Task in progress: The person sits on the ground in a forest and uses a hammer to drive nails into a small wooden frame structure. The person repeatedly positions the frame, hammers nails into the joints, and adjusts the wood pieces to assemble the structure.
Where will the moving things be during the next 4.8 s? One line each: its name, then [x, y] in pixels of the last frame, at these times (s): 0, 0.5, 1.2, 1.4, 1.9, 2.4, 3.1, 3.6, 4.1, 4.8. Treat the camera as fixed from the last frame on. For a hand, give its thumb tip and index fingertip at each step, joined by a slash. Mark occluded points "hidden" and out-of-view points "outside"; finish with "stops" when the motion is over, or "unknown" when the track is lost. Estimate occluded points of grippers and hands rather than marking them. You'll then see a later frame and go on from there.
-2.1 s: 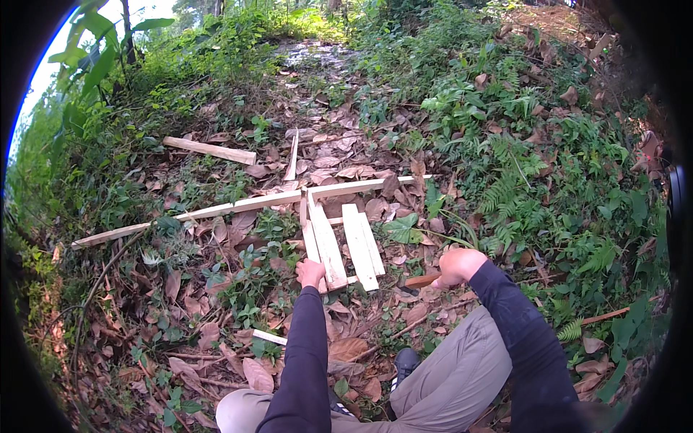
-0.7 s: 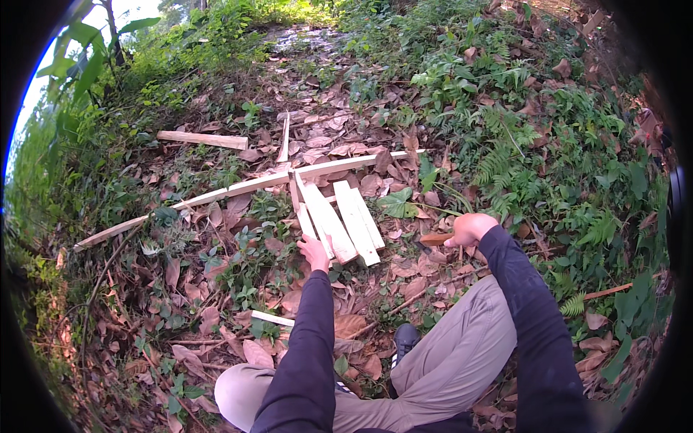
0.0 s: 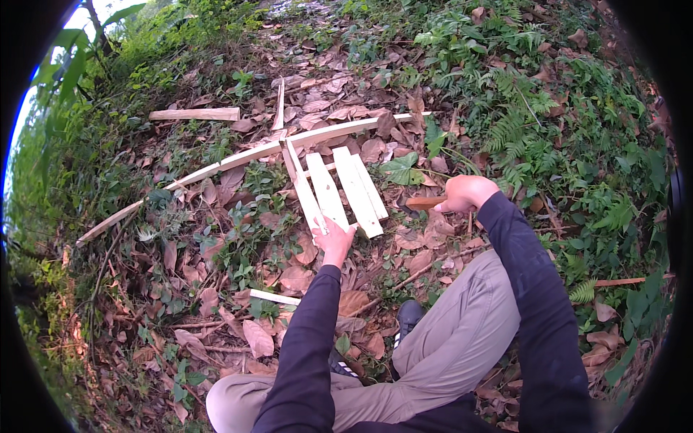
claw hammer with wooden handle: [428, 202] [431, 205] [439, 208] [435, 206] [439, 202] [440, 201] [428, 230] [432, 230] stops
dry brown leaf: [384, 123] [384, 123] [384, 123] [384, 123] [384, 123] [384, 123] [384, 123] [392, 125] [386, 140] [386, 140]
left hand: [355, 230]/[319, 219] [354, 220]/[330, 203] [369, 245]/[362, 232] [367, 252]/[370, 247] [407, 270]/[403, 252] [414, 269]/[419, 258] [371, 157]/[357, 148] [379, 142]/[380, 144] [366, 165]/[365, 163] [407, 128]/[400, 121]
right hand: [437, 212]/[462, 210] [439, 216]/[468, 212] [446, 216]/[471, 213] [445, 215]/[467, 211] [450, 213]/[475, 211] [447, 210]/[468, 207] [433, 242]/[440, 250] stops

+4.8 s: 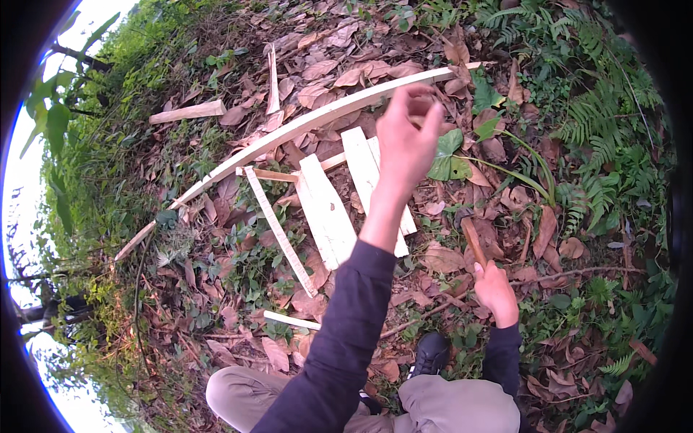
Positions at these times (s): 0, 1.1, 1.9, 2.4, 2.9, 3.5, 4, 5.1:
claw hammer with wooden handle: [475, 245] [362, 227] [414, 251] [419, 251] [418, 252] [421, 262] [416, 265] [380, 274]
left hand: [425, 113]/[413, 98] [323, 264]/[325, 262] [349, 246]/[346, 242] [351, 248]/[347, 247] [352, 251]/[348, 249] [338, 260]/[334, 252] [342, 258]/[336, 253] [347, 255]/[342, 253]
right hand: [474, 264]/[482, 272] [354, 256]/[365, 256] [403, 276]/[407, 279] [406, 272]/[409, 275] [406, 273]/[409, 276] [409, 287]/[413, 290] [407, 288]/[411, 293] [393, 295]/[406, 291]

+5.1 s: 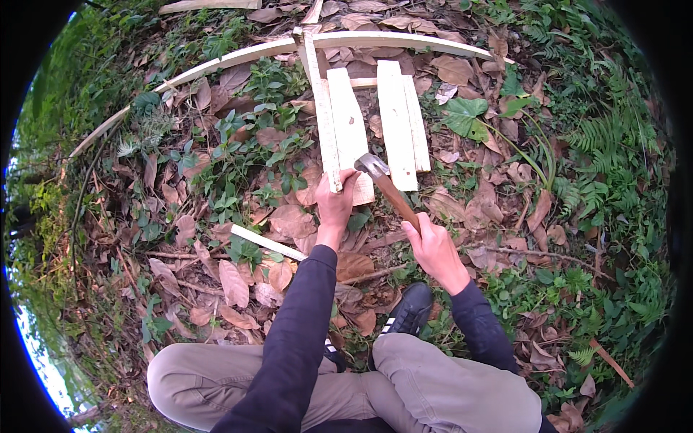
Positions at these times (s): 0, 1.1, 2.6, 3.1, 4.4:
claw hammer with wooden handle: [396, 199] [399, 199] [393, 203] [413, 197] [407, 194]
left hand: [357, 175]/[352, 172] [356, 176]/[353, 172] [356, 177]/[353, 173] [357, 173]/[353, 170] [363, 190]/[334, 179]

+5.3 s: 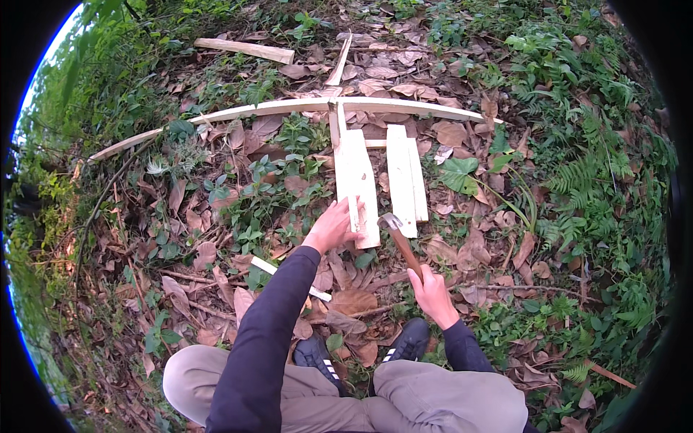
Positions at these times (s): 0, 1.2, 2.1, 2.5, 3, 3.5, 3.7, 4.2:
claw hammer with wooden handle: [405, 250] [405, 241] [392, 238] [398, 216] [388, 212] [395, 224] [402, 236] [401, 238]
right hand: [411, 272]/[420, 274] [405, 263]/[416, 265] [401, 259]/[409, 260] [387, 243]/[391, 238] [373, 243]/[379, 231] [396, 245]/[399, 246] [410, 260]/[417, 259] [412, 263]/[420, 261]

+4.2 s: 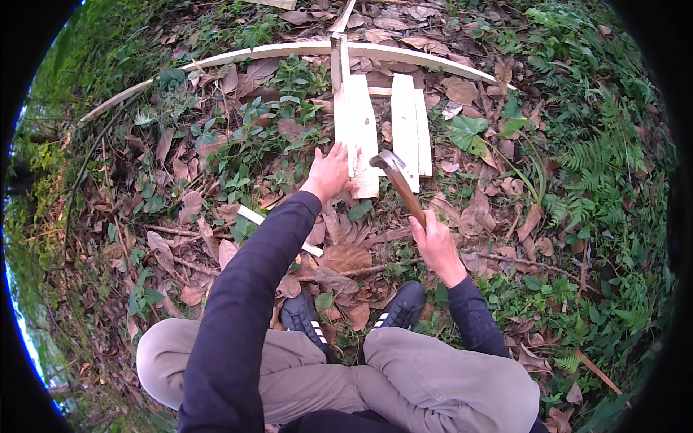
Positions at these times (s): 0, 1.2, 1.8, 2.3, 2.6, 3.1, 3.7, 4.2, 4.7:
claw hammer with wooden handle: [404, 193] [400, 199] [394, 156] [384, 154] [379, 155] [391, 167] [396, 187] [394, 186] [404, 191]
left hand: [354, 188]/[357, 148] [356, 187]/[357, 147] [359, 184]/[342, 159] [362, 184]/[347, 193] stops
right hand: [414, 221]/[423, 220] [405, 218]/[416, 219] [390, 177]/[393, 172] [382, 171]/[386, 168] [378, 173]/[386, 169] [400, 191]/[404, 187] [403, 215]/[411, 218] [397, 207]/[403, 216] [402, 201]/[402, 217]

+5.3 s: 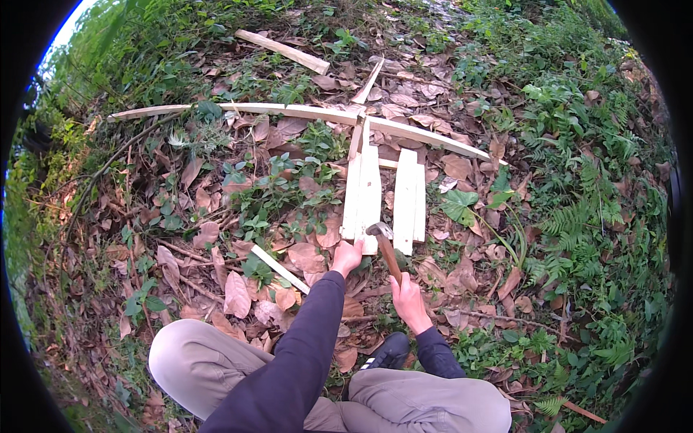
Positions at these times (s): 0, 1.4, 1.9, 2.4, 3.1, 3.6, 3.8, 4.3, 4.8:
claw hammer with wooden handle: [389, 258] [390, 250] [409, 257] [408, 254] [406, 266] [395, 262] [389, 256] [406, 261] [389, 252]
left hand: [364, 238]/[348, 246] [363, 235]/[349, 246] [361, 236]/[346, 249] [363, 238]/[348, 250] [360, 243]/[365, 201] stops

